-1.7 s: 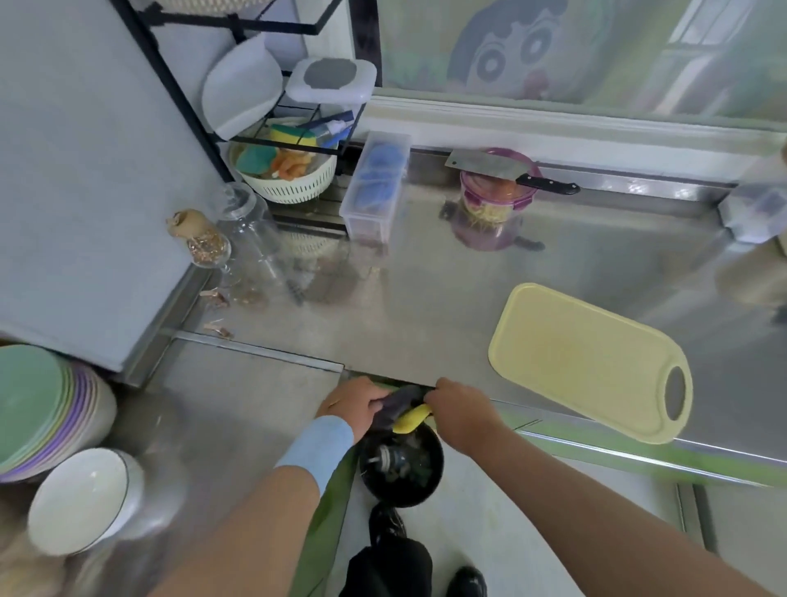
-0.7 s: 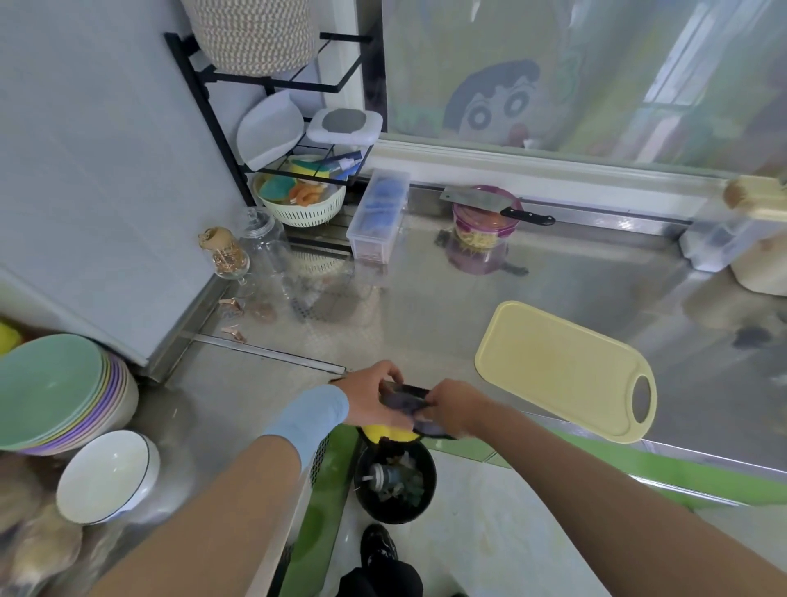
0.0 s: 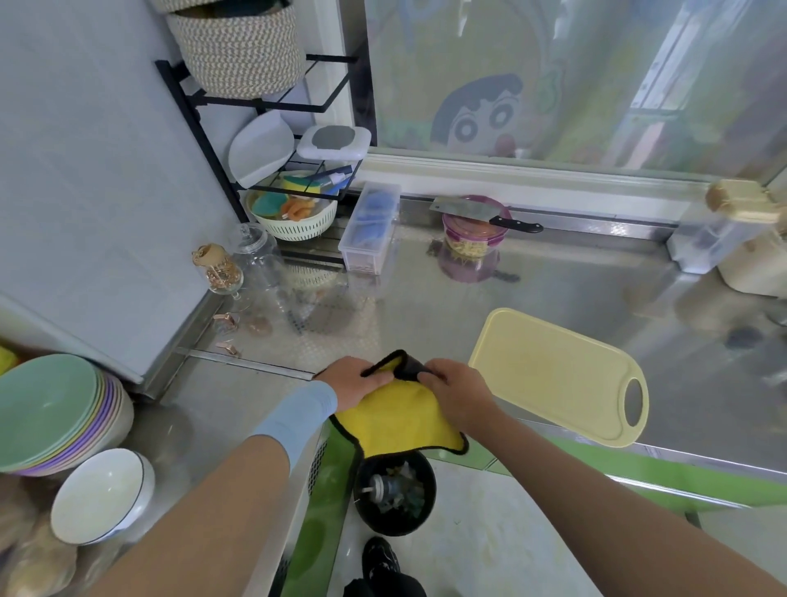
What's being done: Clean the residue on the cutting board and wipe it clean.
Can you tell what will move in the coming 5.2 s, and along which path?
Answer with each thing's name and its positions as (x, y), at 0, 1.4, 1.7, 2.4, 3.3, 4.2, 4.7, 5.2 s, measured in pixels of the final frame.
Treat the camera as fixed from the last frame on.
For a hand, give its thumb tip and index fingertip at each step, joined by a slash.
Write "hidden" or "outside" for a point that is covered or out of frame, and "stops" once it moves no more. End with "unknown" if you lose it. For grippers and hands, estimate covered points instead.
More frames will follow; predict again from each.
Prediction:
yellow and gray cloth: (398, 412) (356, 253) (388, 224) (420, 280) (450, 277) (430, 315) (311, 319) (379, 372)
left hand: (391, 369)/(370, 391) (369, 202)/(375, 198) (365, 175)/(367, 183) (413, 301)/(410, 279) (449, 285)/(452, 262) (432, 332)/(429, 323) (314, 339)/(302, 308) (363, 387)/(370, 364)
right hand: (420, 374)/(420, 386) (377, 249)/(373, 224) (400, 206)/(410, 221) (438, 294)/(434, 270) (455, 286)/(456, 281) (441, 337)/(442, 327) (348, 344)/(313, 320) (400, 390)/(396, 362)

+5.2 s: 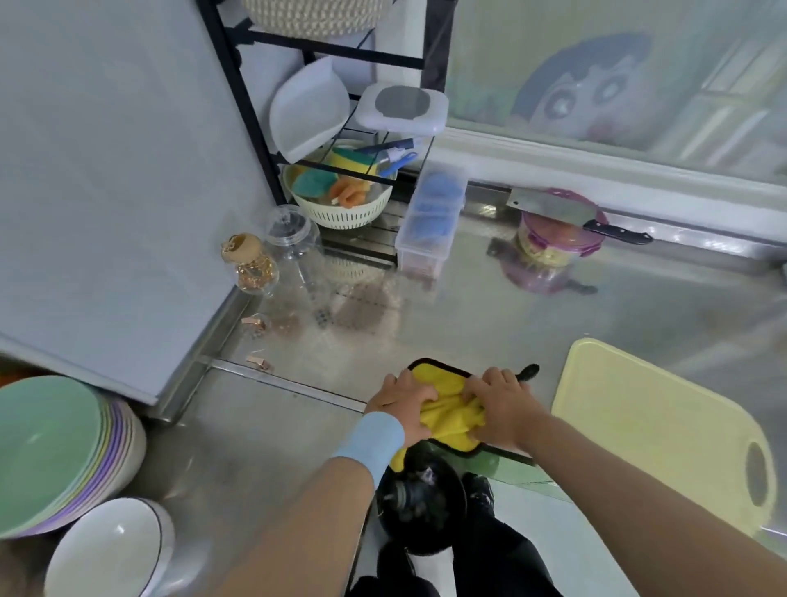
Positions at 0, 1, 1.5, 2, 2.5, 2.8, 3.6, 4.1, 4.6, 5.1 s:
yellow and gray cloth: (446, 410) (491, 480) (553, 322) (589, 324) (515, 395) (462, 447) (591, 308) (602, 315) (621, 383) (478, 431)
pale yellow cutting board: (662, 433) (662, 433) (660, 430) (646, 419) (642, 414) (600, 417) (567, 400) (524, 378) (521, 334) (535, 337)
left hand: (428, 429)/(435, 398) (512, 486)/(506, 444) (573, 301)/(556, 301) (584, 327)/(597, 324) (533, 418)/(537, 411) (486, 446)/(494, 443) (538, 320)/(543, 310) (491, 367)/(516, 323) (508, 367)/(505, 313) (476, 381)/(497, 371)
right hand: (473, 436)/(465, 397) (524, 448)/(515, 441) (618, 370)/(611, 352) (599, 369)/(592, 335) (585, 383)/(568, 345) (536, 405)/(525, 357) (615, 289)/(604, 269) (600, 338)/(599, 314) (609, 399)/(619, 374) (505, 477)/(487, 432)

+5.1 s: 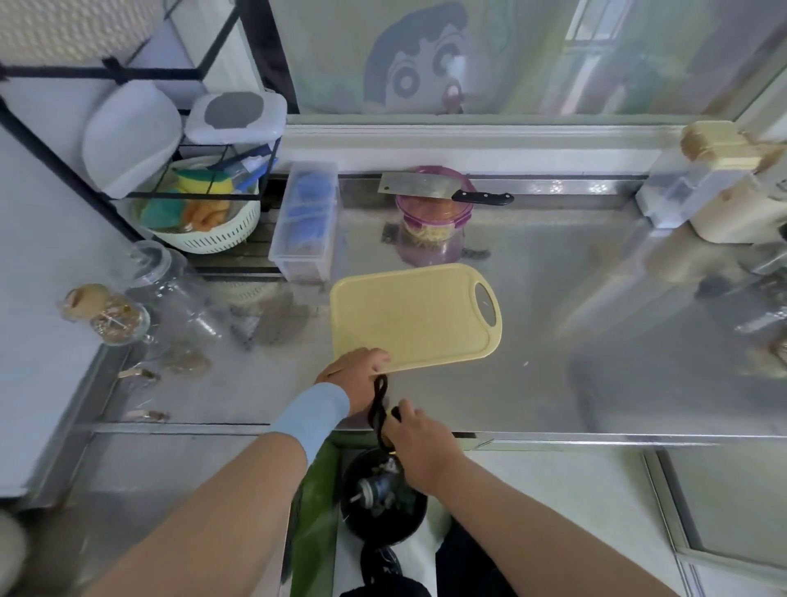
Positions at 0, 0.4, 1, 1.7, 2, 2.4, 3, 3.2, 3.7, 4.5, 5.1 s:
yellow and gray cloth: (384, 421) (467, 362) (488, 352) (512, 276) (499, 277) (473, 298) (457, 402) (417, 412) (376, 444) (296, 350) outside
pale yellow cutting board: (414, 318) (409, 324) (434, 288) (471, 253) (461, 262) (441, 288) (419, 315) (412, 325) (353, 384) stops
left hand: (369, 374)/(390, 359) (421, 359)/(425, 338) (439, 338)/(450, 323) (495, 350)/(477, 330) (479, 375)/(448, 369) (453, 388)/(440, 386) (442, 383)/(444, 326) (400, 352)/(414, 333) (347, 419)/(370, 409) (205, 288)/(203, 286) unknown
right hand: (414, 458)/(393, 420) (485, 350)/(475, 334) (499, 360)/(492, 337) (535, 287)/(527, 264) (523, 291)/(507, 263) (494, 311)/(475, 287) (488, 423)/(462, 396) (453, 442)/(424, 410) (354, 433)/(374, 439) (265, 295)/(241, 308) outside

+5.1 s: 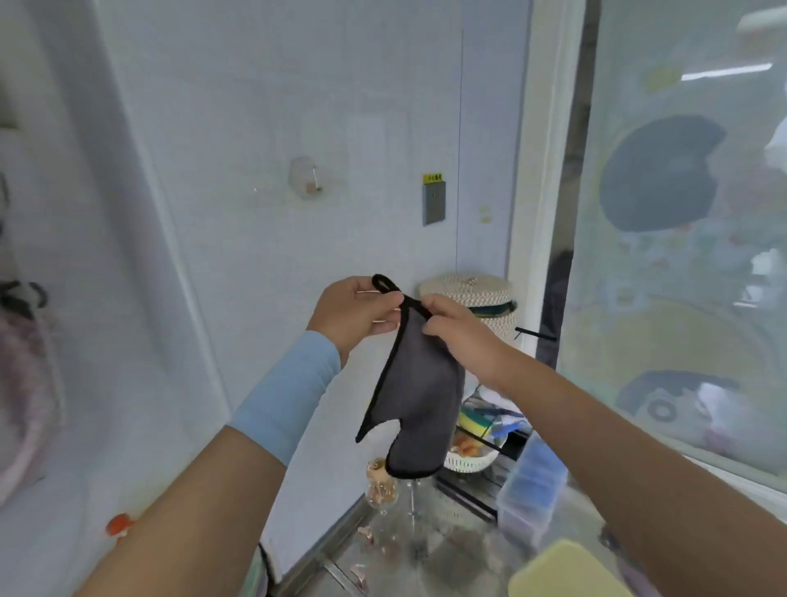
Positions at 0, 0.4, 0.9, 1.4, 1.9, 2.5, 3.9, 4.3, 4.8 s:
yellow and gray cloth: (416, 388) (341, 325) (359, 284) (338, 319) stops
pale yellow cutting board: (566, 576) (566, 576) (566, 576) (566, 576) (566, 576) outside outside stops
black-handled cleaver: (688, 523) (688, 523) (688, 523) (688, 523) (688, 523) (688, 523) outside outside outside
left hand: (398, 299)/(393, 294) (324, 188)/(319, 189) (312, 165)/(316, 182) (362, 230)/(371, 242) (550, 466)/(554, 474) outside (630, 560)/(643, 563) outside (656, 510)/(641, 492)
right hand: (424, 331)/(409, 323) (331, 188)/(321, 201) (328, 161)/(329, 185) (385, 241)/(380, 255) (589, 512)/(583, 520) outside outside outside (675, 500)/(664, 496)

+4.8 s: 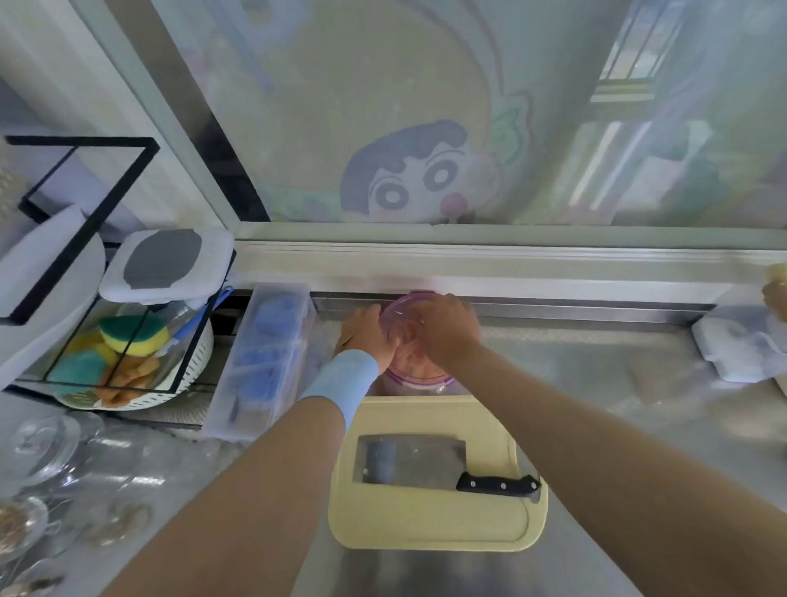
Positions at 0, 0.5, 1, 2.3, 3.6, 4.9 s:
black-handled cleaver: (437, 465) (437, 465) (437, 465) (437, 465) (339, 498) hidden
round food container with pink lid: (416, 341) (423, 347) (408, 349) (408, 361) stops
left hand: (396, 334)/(383, 314) (382, 340)/(377, 308) (368, 343)/(362, 317) outside (170, 508)/(184, 512) unknown
right hand: (410, 316)/(402, 313) (402, 312)/(402, 304) (428, 322)/(428, 322) outside (402, 539)/(388, 547) unknown

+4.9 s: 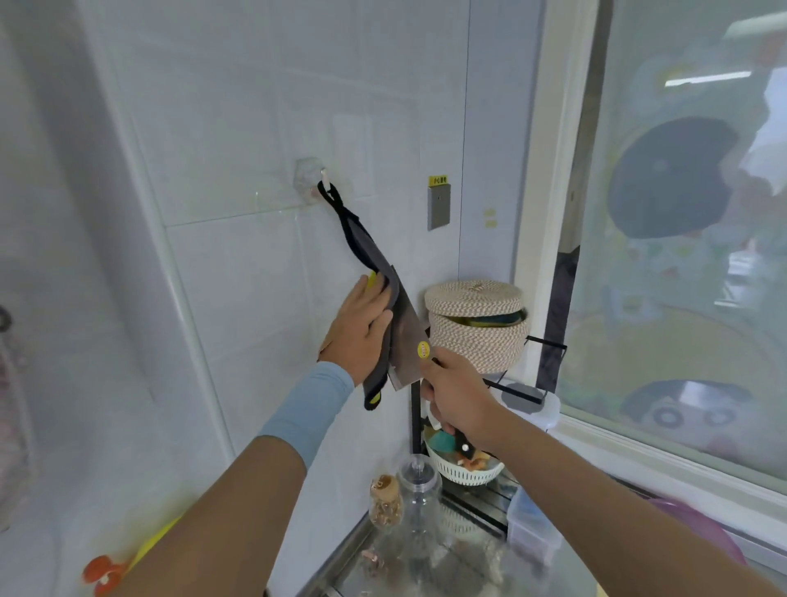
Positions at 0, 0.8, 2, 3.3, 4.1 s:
yellow and gray cloth: (379, 308) (352, 328) (376, 315) (353, 365) hidden
black-handled cleaver: (414, 348) (404, 287) (408, 306) outside outside
left hand: (383, 309)/(388, 278) (326, 308)/(348, 303) (387, 314)/(390, 290) (596, 516)/(604, 505) outside
right hand: (424, 364)/(431, 374) (422, 311)/(426, 324) (417, 325)/(411, 345) outside outside

